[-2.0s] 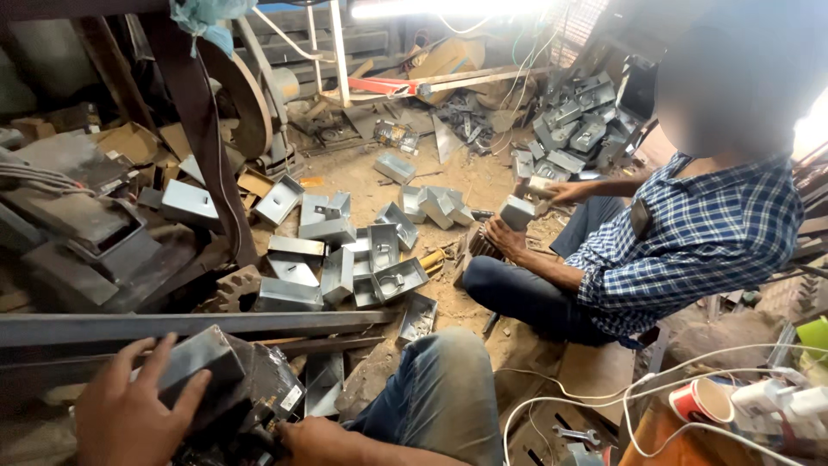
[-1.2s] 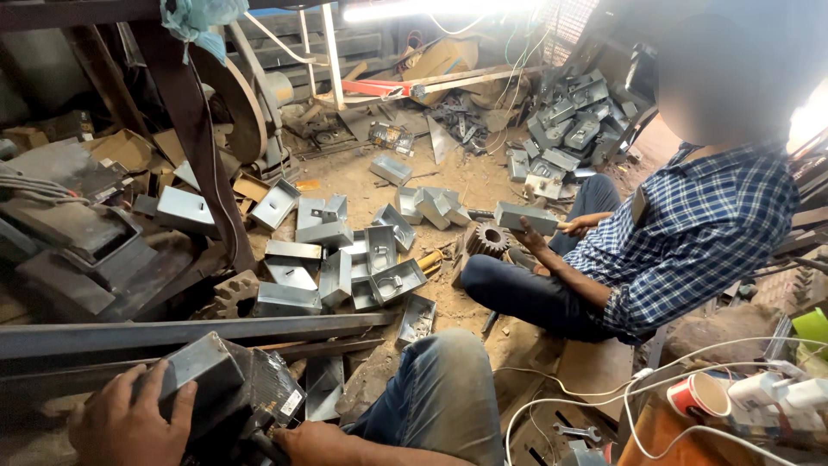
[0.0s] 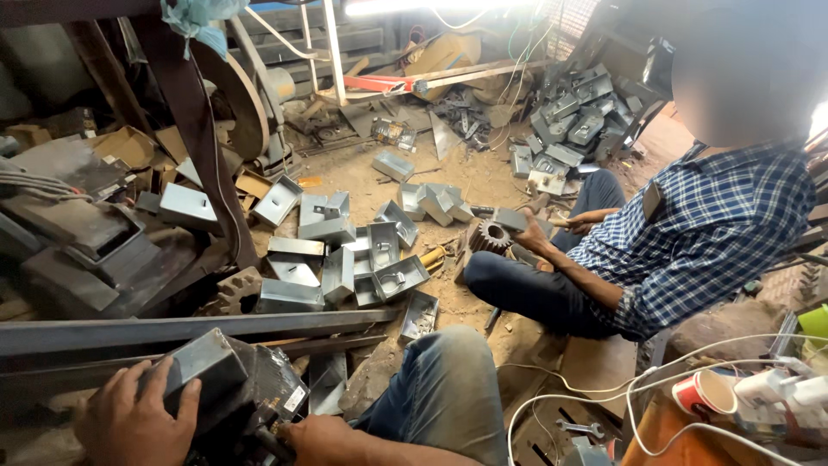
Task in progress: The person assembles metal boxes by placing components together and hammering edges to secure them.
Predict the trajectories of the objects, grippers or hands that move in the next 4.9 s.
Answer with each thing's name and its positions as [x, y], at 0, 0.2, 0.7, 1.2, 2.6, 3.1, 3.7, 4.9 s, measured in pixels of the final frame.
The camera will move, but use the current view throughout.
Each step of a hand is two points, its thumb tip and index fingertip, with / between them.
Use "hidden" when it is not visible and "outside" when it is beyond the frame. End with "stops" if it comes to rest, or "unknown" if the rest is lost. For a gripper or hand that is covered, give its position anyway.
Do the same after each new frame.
rectangular sheet-metal box: [177, 382] [175, 381] [176, 385] [157, 398] stops
left hand: [191, 389]/[162, 369] [191, 388]/[159, 365] [204, 389]/[179, 363] [312, 414]/[319, 401] [316, 446]/[317, 427] [317, 432]/[321, 411] [306, 419]/[307, 394] [347, 339]/[351, 322]
right hand: [297, 460]/[284, 438] [297, 447]/[287, 438] [285, 430]/[294, 407] [319, 342]/[311, 353] [304, 404]/[305, 387] [306, 391]/[304, 389] [320, 366]/[319, 361] [390, 183]/[391, 181]

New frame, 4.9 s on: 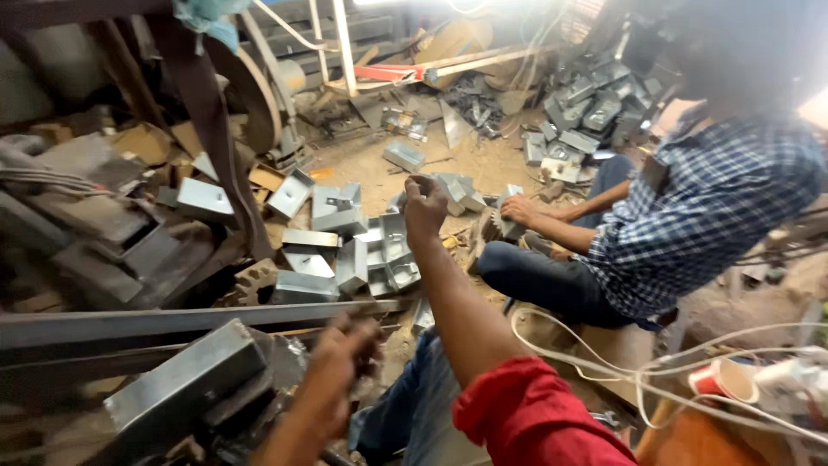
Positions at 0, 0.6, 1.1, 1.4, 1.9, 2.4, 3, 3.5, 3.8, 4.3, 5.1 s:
rectangular sheet-metal box: [185, 378] [211, 372] [222, 369] [217, 371] [214, 368] [218, 371] [213, 373] stops
left hand: [370, 330]/[374, 314] [224, 368]/[198, 349] [236, 373]/[211, 357] [232, 373]/[208, 353] [231, 370]/[207, 354] [234, 373]/[209, 354] [229, 382]/[200, 363] [231, 377]/[204, 353] stops
right hand: [409, 178]/[409, 177] [390, 220]/[393, 213] [307, 424]/[294, 425] [388, 196]/[397, 182] [298, 385]/[275, 364] [363, 257]/[378, 217] [322, 362]/[318, 338] [319, 372]/[313, 350] stops

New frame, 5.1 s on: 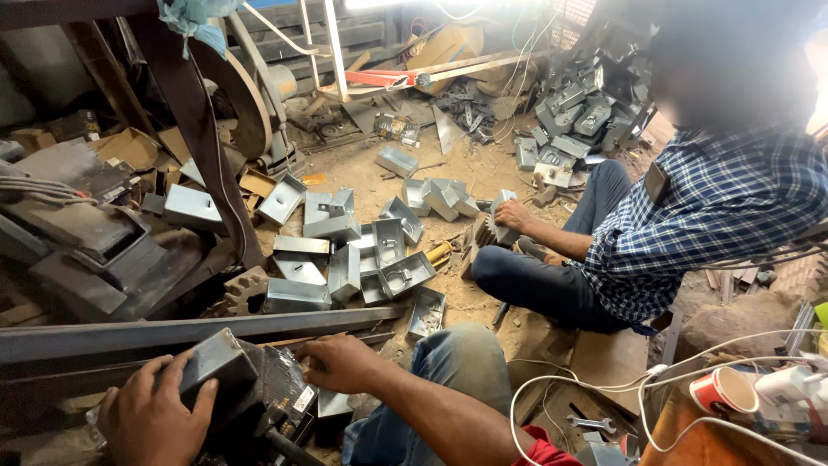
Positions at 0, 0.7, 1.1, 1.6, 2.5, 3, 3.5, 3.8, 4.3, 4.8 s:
rectangular sheet-metal box: [192, 375] [192, 374] [192, 376] [181, 382] [173, 387] stops
ball-peen hammer: [292, 450] [292, 450] [292, 450] [292, 450] outside [334, 435] [325, 402] [282, 401] [281, 423] [298, 414]
right hand: [306, 380]/[300, 360] [307, 380]/[300, 359] [306, 379]/[299, 358] [302, 380]/[291, 358] outside/[301, 460] [312, 421]/[321, 418] [311, 379]/[321, 384] [293, 380]/[296, 398] [277, 396]/[290, 417] [291, 386]/[301, 407]

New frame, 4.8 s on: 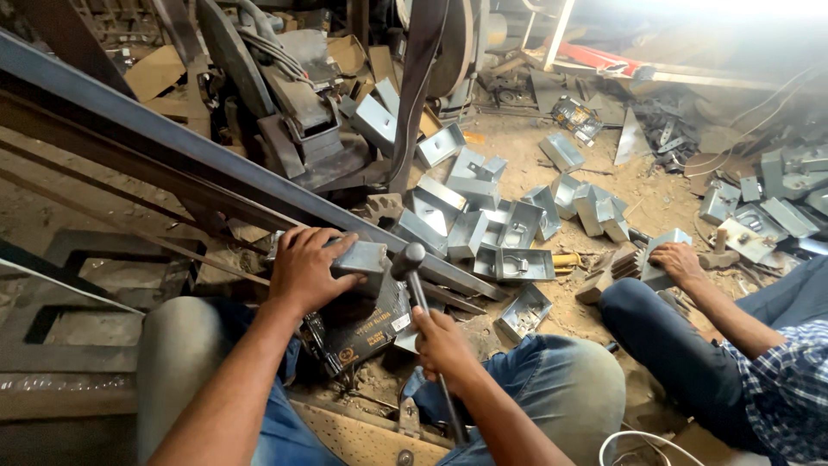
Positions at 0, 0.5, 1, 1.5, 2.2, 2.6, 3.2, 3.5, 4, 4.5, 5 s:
ball-peen hammer: [430, 337] [425, 352] [423, 347] [434, 349] [432, 353] [438, 357] [440, 352] [441, 351] [442, 352] [441, 351] [443, 329]
right hand: [417, 310]/[415, 331] [403, 315]/[411, 334] [394, 324]/[401, 341] [401, 323]/[403, 339] [402, 324]/[405, 339] [408, 324]/[409, 340] [412, 318]/[411, 334] [415, 319]/[415, 333] [415, 318]/[415, 334] [416, 317]/[416, 334] [428, 306]/[422, 321]

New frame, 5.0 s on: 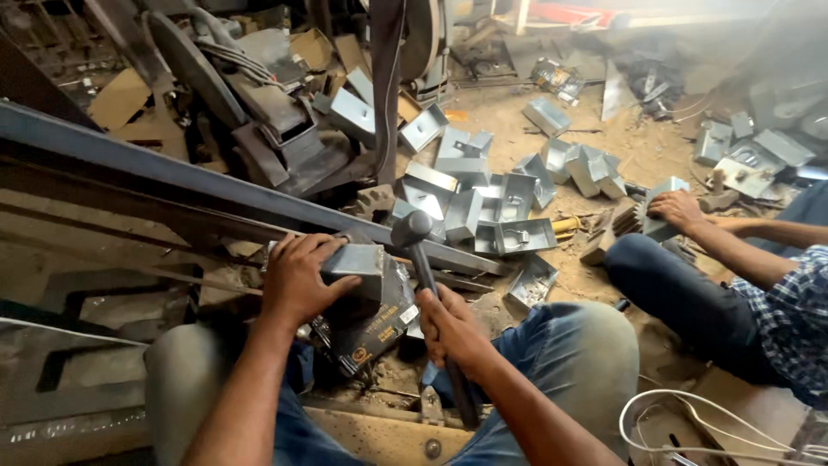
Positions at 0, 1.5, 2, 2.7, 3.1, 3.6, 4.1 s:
ball-peen hammer: [439, 315] [439, 325] [432, 319] [432, 306] [440, 316] [436, 333] [434, 329]
left hand: [355, 283]/[340, 240] [347, 267]/[334, 232] [361, 266]/[338, 232] [362, 272]/[346, 234] [364, 283]/[352, 244] stops
right hand: [422, 292]/[420, 308] [414, 298]/[420, 314] [412, 295]/[415, 308] [427, 298]/[410, 297] [441, 273]/[424, 297] [413, 287]/[411, 314] [412, 276]/[411, 305]

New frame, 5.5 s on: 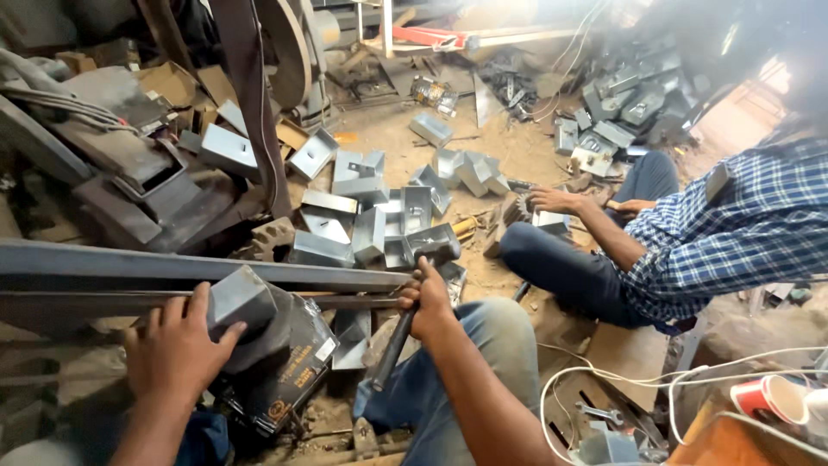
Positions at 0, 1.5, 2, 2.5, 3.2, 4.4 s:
rectangular sheet-metal box: [217, 315] [208, 316] [216, 321] [228, 328] [282, 318] [290, 316]
ball-peen hammer: [410, 311] [357, 413] [344, 436] [326, 440] [306, 446] [306, 446]
left hand: [242, 331]/[201, 285] [231, 333]/[194, 282] [235, 334]/[200, 285] [245, 348]/[227, 302] [260, 350]/[228, 312] [274, 362]/[245, 306]
right hand: [420, 258]/[415, 276] [316, 405]/[326, 390] [306, 412]/[305, 392] [292, 417]/[297, 385] [314, 347]/[321, 280] [318, 338]/[320, 290]

